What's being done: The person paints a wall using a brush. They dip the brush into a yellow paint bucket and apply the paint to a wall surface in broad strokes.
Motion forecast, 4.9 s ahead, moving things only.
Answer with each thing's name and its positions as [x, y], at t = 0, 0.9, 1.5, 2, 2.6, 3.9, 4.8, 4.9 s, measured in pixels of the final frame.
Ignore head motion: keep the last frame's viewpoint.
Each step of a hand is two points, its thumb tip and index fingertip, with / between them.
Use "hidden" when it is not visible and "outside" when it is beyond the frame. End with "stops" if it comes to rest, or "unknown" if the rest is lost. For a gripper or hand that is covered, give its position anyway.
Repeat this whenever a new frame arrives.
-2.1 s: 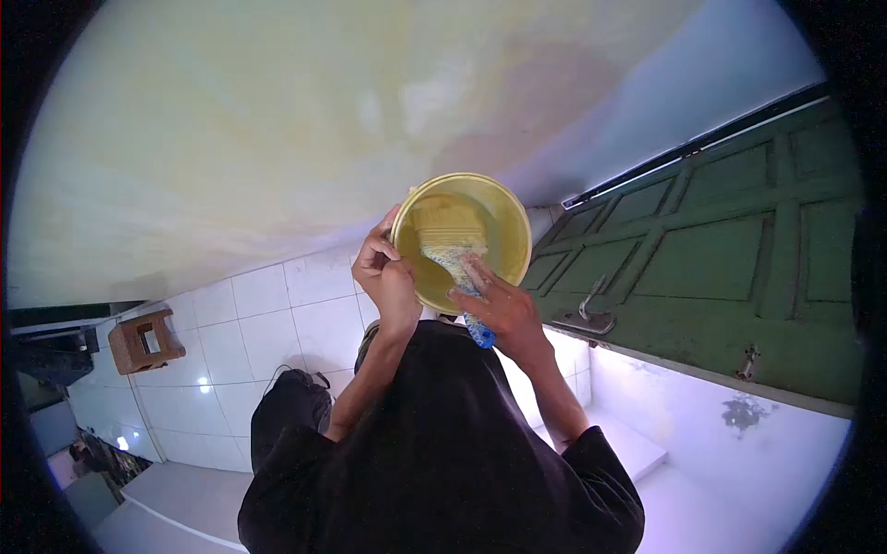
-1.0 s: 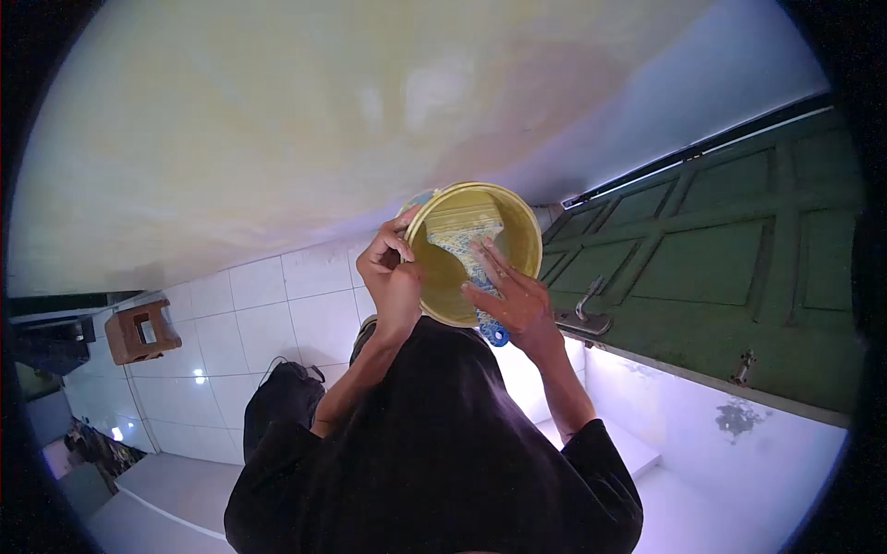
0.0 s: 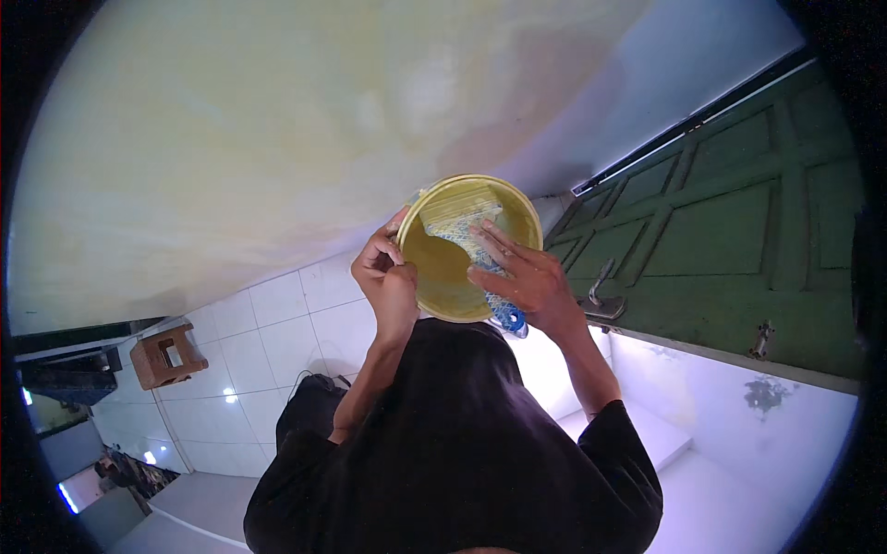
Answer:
yellow paint bucket with blue label: [468, 249] [471, 238] [478, 239] [486, 240] [464, 217] [481, 218] [474, 207] [474, 206]
wide paintbrush with blue-tipped handle: [474, 245] [480, 246] [490, 234] [496, 231] [483, 232] [503, 228] [512, 221] [512, 220]
left hand: [405, 267]/[396, 264] [410, 250]/[400, 249] [418, 252]/[409, 248] [430, 253]/[421, 248] [411, 230]/[402, 220] [430, 236]/[422, 225] stops
right hand: [490, 281]/[475, 276] [488, 253]/[490, 247] [510, 239]/[511, 233] [517, 235]/[520, 229] [502, 251]/[499, 243] [512, 269]/[509, 276] [543, 249]/[542, 244] [542, 249]/[541, 244]

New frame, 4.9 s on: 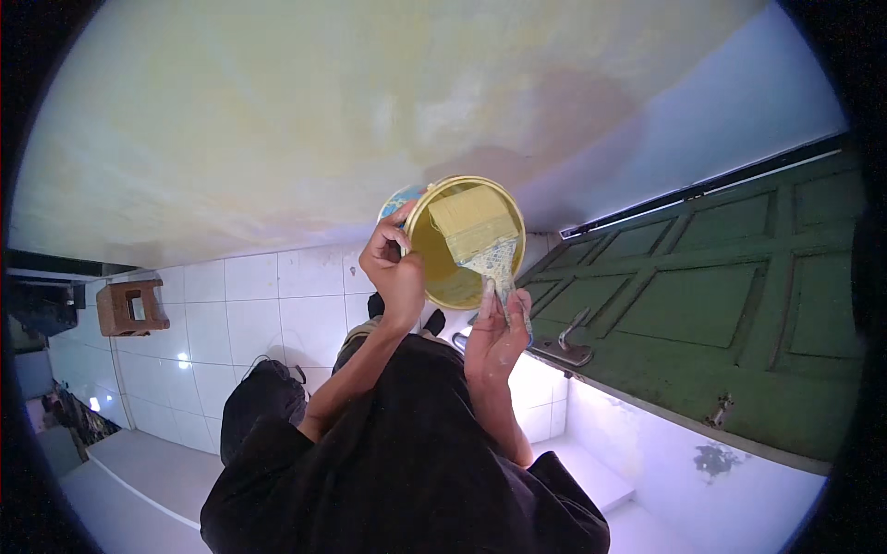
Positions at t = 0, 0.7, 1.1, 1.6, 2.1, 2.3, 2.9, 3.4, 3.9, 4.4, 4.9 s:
yellow paint bucket with blue label: [460, 242] [458, 244] [455, 244] [454, 247] [454, 250] [453, 249] [450, 245] [400, 263] [374, 268] stops
wide paintbrush with blue-tipped handle: [493, 263] [500, 254] [507, 256] [499, 252] [501, 256] [499, 255] [486, 257] [620, 150] [577, 108] [520, 175] [777, 77]
left hand: [412, 256]/[405, 248] [419, 260]/[410, 253] [420, 261]/[411, 258] [420, 265]/[409, 263] [421, 265]/[411, 266] [421, 265]/[411, 265] [399, 251]/[390, 249] [323, 258]/[338, 269] [309, 276]/[314, 285] [299, 272]/[312, 275] [301, 280]/[312, 286]
right hand: [516, 297]/[516, 292] [522, 291]/[521, 290] [527, 294]/[528, 294] [525, 288]/[521, 282] [521, 292]/[519, 287] [519, 292]/[518, 289] [512, 293]/[516, 291] [642, 194]/[641, 187] [587, 139]/[589, 142] [535, 183]/[537, 191] unknown

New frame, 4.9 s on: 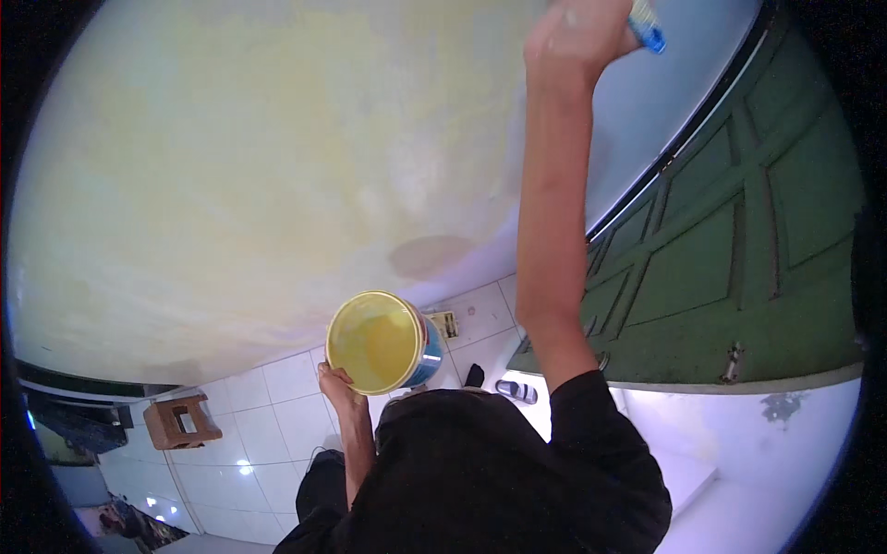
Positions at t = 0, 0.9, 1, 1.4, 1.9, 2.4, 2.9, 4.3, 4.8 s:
wide paintbrush with blue-tipped handle: [639, 17] [582, 54] [644, 34] [518, 197] [682, 32] [520, 227] [579, 80] [600, 59] [470, 241]
right hand: outside [556, 10]/[565, 9] outside [533, 214]/[537, 212] outside [538, 236]/[538, 238] [600, 84]/[605, 89] [563, 36]/[571, 23] [472, 248]/[474, 247]

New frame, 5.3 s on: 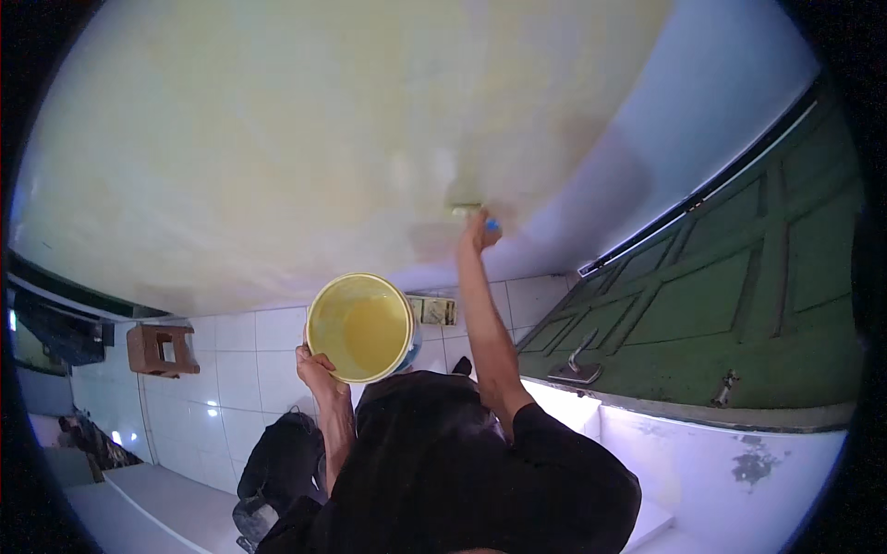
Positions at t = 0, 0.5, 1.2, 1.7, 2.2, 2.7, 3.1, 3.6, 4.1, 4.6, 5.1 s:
yellow paint bucket with blue label: [362, 327] [364, 322] [365, 318] [359, 325] [340, 334] [342, 331] [345, 331] [340, 325] [333, 327] [323, 346] [323, 340]
wide paintbrush with blue-tipped handle: [473, 213] [640, 67] [480, 256] [538, 107] [431, 247] [455, 218] [473, 190] [452, 251] [468, 136] [416, 270] [409, 196]
left hand: [305, 347]/[316, 348] [318, 342]/[312, 344] [301, 332]/[313, 336] [319, 354]/[309, 343] [292, 357]/[295, 358] [290, 349]/[299, 354] [306, 347]/[303, 350] [303, 346]/[300, 348] [291, 347]/[296, 352] [298, 375]/[287, 373] [296, 373]/[286, 369]
right hand: [484, 207]/[487, 210] [651, 74]/[656, 63] [487, 251]/[488, 252] [559, 137]/[556, 125] [438, 262]/[437, 258] [469, 231]/[467, 228] [479, 229]/[483, 228] [451, 251]/[452, 254] [480, 191]/[484, 183] [414, 274]/[415, 272] [424, 224]/[430, 216]

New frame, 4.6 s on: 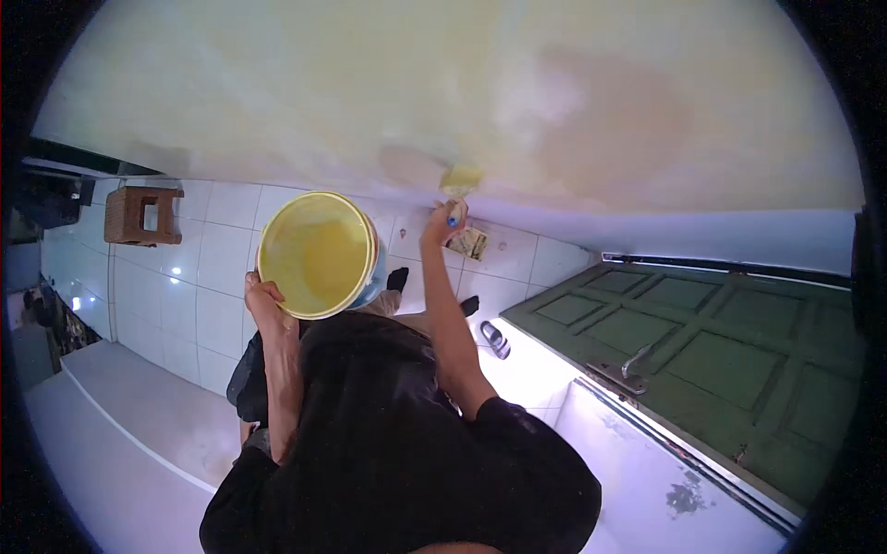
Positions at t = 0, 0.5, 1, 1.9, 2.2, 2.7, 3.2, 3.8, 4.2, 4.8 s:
yellow paint bucket with blue label: [320, 255] [321, 248] [333, 251] [356, 248] [377, 246] [377, 263] [405, 244] [411, 261] [446, 234] [441, 249]
wide paintbrush with blue-tipped handle: [457, 195] [610, 85] [494, 144] [685, 120] [698, 111] [524, 205] [697, 157] [593, 180] [591, 196] hidden
left hand: [276, 287]/[262, 282] [274, 283]/[262, 275] [289, 284]/[273, 274] [304, 277]/[291, 263] [323, 275]/[312, 258] [325, 301]/[310, 286] [347, 282]/[328, 264] [346, 289]/[336, 269] [376, 250]/[360, 228] [369, 278]/[353, 261]
right hand: [453, 198]/[454, 197] [616, 132]/[624, 127] [490, 179]/[487, 178] [704, 176]/[712, 168] [689, 157]/[700, 153] [523, 208]/[524, 209] [706, 193]/[706, 191] [591, 201]/[589, 200] [595, 198]/[592, 203] unknown

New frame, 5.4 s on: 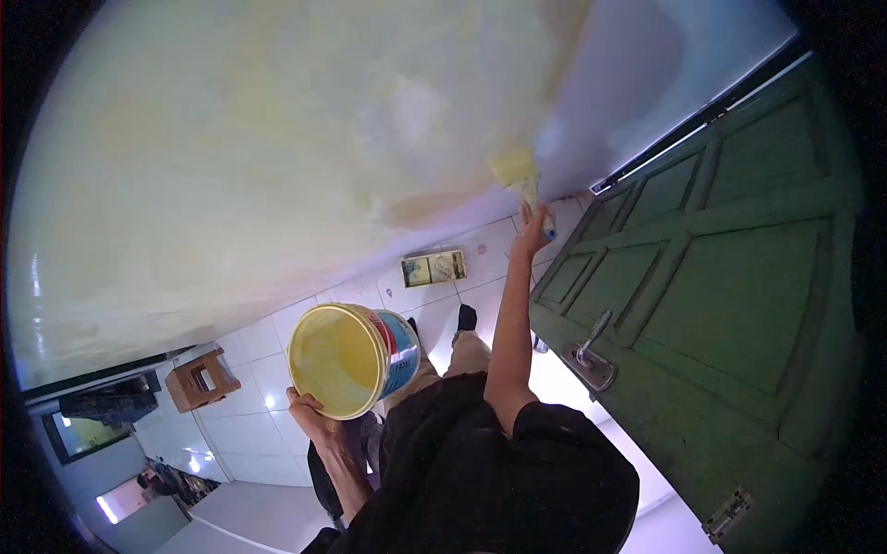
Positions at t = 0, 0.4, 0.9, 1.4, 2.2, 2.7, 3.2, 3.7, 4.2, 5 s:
yellow paint bucket with blue label: [351, 360] [350, 360] [355, 345] [361, 344] [358, 338] [346, 351] [349, 369] [324, 401] [314, 411] [288, 443]
wide paintbrush with blue-tipped handle: [525, 187] [518, 164] hidden [512, 202] outside outside [497, 31] hidden hidden hidden
left hand: [316, 401]/[303, 393] [316, 402]/[303, 394] [320, 384]/[306, 378] [321, 380]/[309, 374] [312, 371]/[308, 377] [290, 378]/[303, 384] [303, 389]/[308, 395] [290, 418]/[291, 422] [279, 431]/[285, 423] [272, 469]/[272, 465]
right hand: [541, 206]/[545, 203] [530, 158]/[532, 168] unknown

